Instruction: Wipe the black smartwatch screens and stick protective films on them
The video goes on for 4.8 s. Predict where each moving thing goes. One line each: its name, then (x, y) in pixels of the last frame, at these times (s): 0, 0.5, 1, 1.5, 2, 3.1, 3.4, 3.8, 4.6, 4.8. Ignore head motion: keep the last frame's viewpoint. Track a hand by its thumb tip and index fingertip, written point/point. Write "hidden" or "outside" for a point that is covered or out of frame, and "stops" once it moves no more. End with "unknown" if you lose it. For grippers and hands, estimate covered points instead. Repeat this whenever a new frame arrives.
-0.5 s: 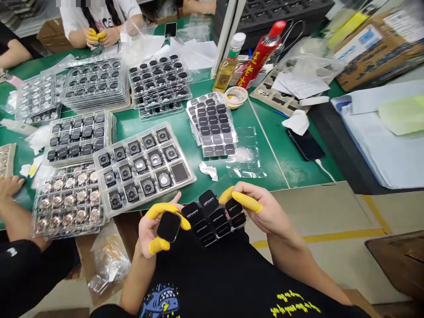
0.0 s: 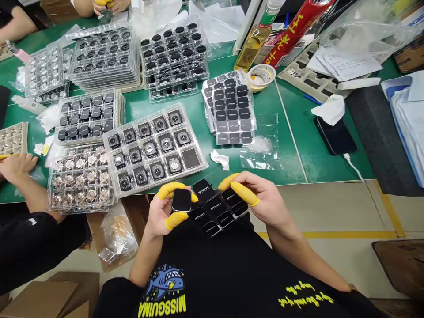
black smartwatch: (182, 201) (191, 204) (192, 200) (191, 197) (193, 200) (187, 199) (186, 199) (180, 201) (179, 196) (178, 190)
clear sheet of black protective films: (216, 208) (222, 204) (222, 210) (220, 213) (221, 218) (217, 202) (215, 201) (206, 196) (206, 193) (205, 191)
black protective film: hidden hidden hidden hidden hidden hidden hidden (209, 202) (213, 187) (213, 193)
left hand: (187, 216)/(184, 188) (196, 224)/(196, 190) (196, 222)/(196, 188) (197, 217)/(196, 185) (194, 219)/(196, 187) (193, 215)/(190, 187) (193, 218)/(190, 188) (181, 220)/(185, 190) (180, 213)/(182, 184) (182, 205)/(182, 180)
right hand: (229, 185)/(228, 191) (208, 193)/(213, 162) (209, 197)/(211, 186) (208, 196)/(207, 179) (206, 195)/(204, 181) (215, 182)/(216, 186) (213, 184)/(213, 189) (215, 202)/(212, 209) (222, 189)/(224, 191) (218, 194)/(221, 198)

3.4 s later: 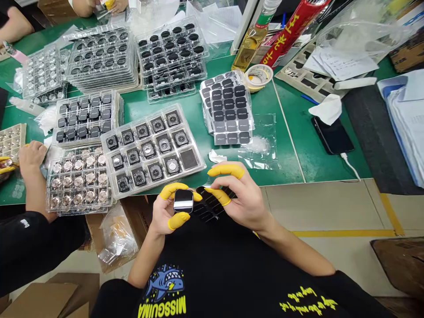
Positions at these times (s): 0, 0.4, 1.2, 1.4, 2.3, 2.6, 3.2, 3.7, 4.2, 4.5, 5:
black smartwatch: (184, 201) (178, 202) (176, 197) (175, 191) (189, 192) stops
clear sheet of black protective films: (212, 202) (203, 197) (203, 194) (202, 192) (208, 193) (205, 200) stops
black protective film: hidden (206, 203) (210, 188) (210, 194) (194, 195) (188, 193) stops
left hand: (190, 219)/(187, 189) (178, 221)/(183, 191) (178, 214)/(179, 185) (179, 207)/(180, 181) (201, 215)/(191, 178) stops
right hand: (210, 185)/(210, 189) (213, 203)/(210, 209) (219, 190)/(221, 192) (215, 195)/(218, 199) (200, 191)/(211, 194) (192, 192)/(202, 191) (189, 187)/(201, 188) (188, 187)/(201, 187) stops

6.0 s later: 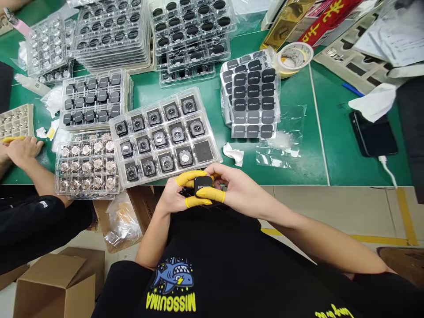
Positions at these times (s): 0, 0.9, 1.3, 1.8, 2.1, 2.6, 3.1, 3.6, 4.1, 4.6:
black smartwatch: (203, 185) (206, 150) stops
black smartwatch: (185, 156) (185, 156) (185, 156) (182, 155) (194, 164) (194, 189) (197, 189) (193, 191) (197, 189) (194, 186)
clear sheet of black protective films: hidden (212, 185) (200, 190) (192, 182) (182, 177) (192, 182) (203, 187) (215, 192) (220, 191) (217, 190)
black protective film: (203, 185) (206, 150) stops
left hand: (210, 209)/(207, 175) (198, 192)/(193, 165) (183, 198)/(178, 178) (180, 192)/(181, 186) (184, 191)/(179, 174) (191, 196)/(196, 190) (205, 211)/(200, 178) (200, 209)/(193, 180) (202, 205)/(195, 178) (199, 202)/(192, 176)
right hand: (194, 192)/(203, 184) (206, 150)/(208, 150) (200, 143)/(197, 139) (184, 160)/(181, 157) (193, 166)/(191, 159) (190, 187)/(188, 185) (199, 185)/(199, 184) (237, 170)/(241, 172) (281, 128)/(284, 125) (250, 148)/(249, 140)

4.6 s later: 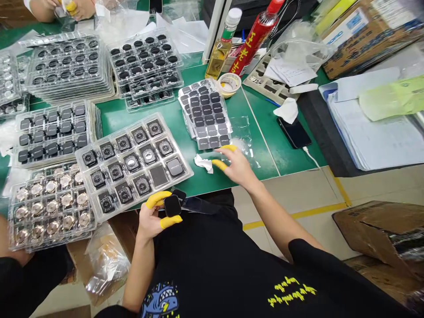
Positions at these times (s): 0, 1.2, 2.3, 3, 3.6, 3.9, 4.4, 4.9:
black smartwatch: (172, 206) (168, 208) (166, 204) (159, 208) (163, 210) (163, 209) (160, 210) (160, 209)
clear sheet of black protective films: (194, 204) hidden (184, 200) (177, 201) (174, 195) (175, 197) (177, 200) (180, 204)
small white wiping cloth: (203, 163) (175, 202) (175, 175) (193, 187) (181, 216) (169, 210) (163, 210) (191, 190)
left hand: (179, 220)/(170, 195) (174, 229)/(168, 193) (173, 227)/(167, 190) (165, 232)/(159, 193) (171, 236)/(162, 197) (174, 236)/(169, 194) (169, 231)/(165, 193) (164, 239)/(158, 194)
right hand: (216, 158)/(214, 151) (182, 206)/(174, 206) (181, 181)/(172, 183) (197, 187)/(191, 189) (186, 215)/(182, 223) (174, 209)/(166, 211) (168, 213)/(163, 219) (193, 191)/(178, 196)

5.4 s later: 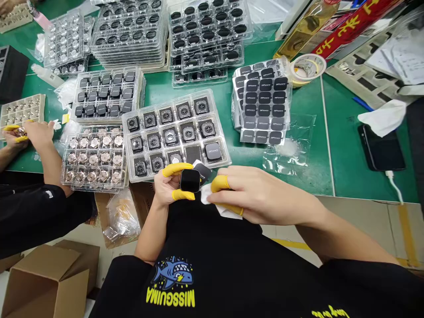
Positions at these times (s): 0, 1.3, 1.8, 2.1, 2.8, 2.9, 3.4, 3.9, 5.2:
clear sheet of black protective films: (207, 175) hidden (211, 178) (210, 173) (211, 182) (210, 186) (206, 175) (209, 182) (206, 176)
small white wiping cloth: (212, 198) (207, 176) (225, 177) (207, 188) (221, 163) (214, 177) (193, 180) (217, 175) (205, 191)
left hand: (194, 206)/(189, 167) (204, 205)/(198, 168) (196, 205)/(193, 166) (200, 210)/(196, 168) (192, 208)/(188, 167) (193, 209)/(191, 168) (194, 213)/(195, 174) (193, 206)/(189, 167) (189, 215)/(192, 172)
right hand: (218, 194)/(207, 200) (211, 185)/(208, 189) (236, 183)/(220, 182) (218, 199)/(203, 193) (232, 171)/(212, 167) (229, 187)/(209, 185) (204, 195)/(202, 195) (228, 186)/(210, 181) (218, 206)/(203, 200)

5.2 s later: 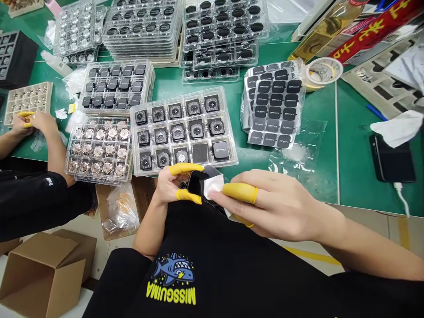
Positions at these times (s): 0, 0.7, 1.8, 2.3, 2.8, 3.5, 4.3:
black smartwatch: (197, 183) (197, 179) (197, 183) (198, 184) (187, 179) (203, 191) (210, 192)
clear sheet of black protective films: (213, 173) (217, 195) (214, 174) (215, 176) (211, 181) (208, 174) (221, 175)
small white wiping cloth: (215, 187) (205, 164) (216, 191) (204, 189) (253, 154) (274, 151) (274, 151)
left hand: (194, 211)/(199, 169) (198, 203)/(195, 165) (197, 210)/(195, 167) (198, 211)/(200, 171) (191, 202)/(187, 165) (214, 214)/(198, 176) (221, 213)/(208, 176)
right hand: (226, 203)/(211, 196) (214, 177)/(205, 173) (234, 205)/(215, 200) (216, 204)/(201, 198) (259, 163)/(243, 157) (239, 192)/(264, 166) (228, 180)/(256, 149)

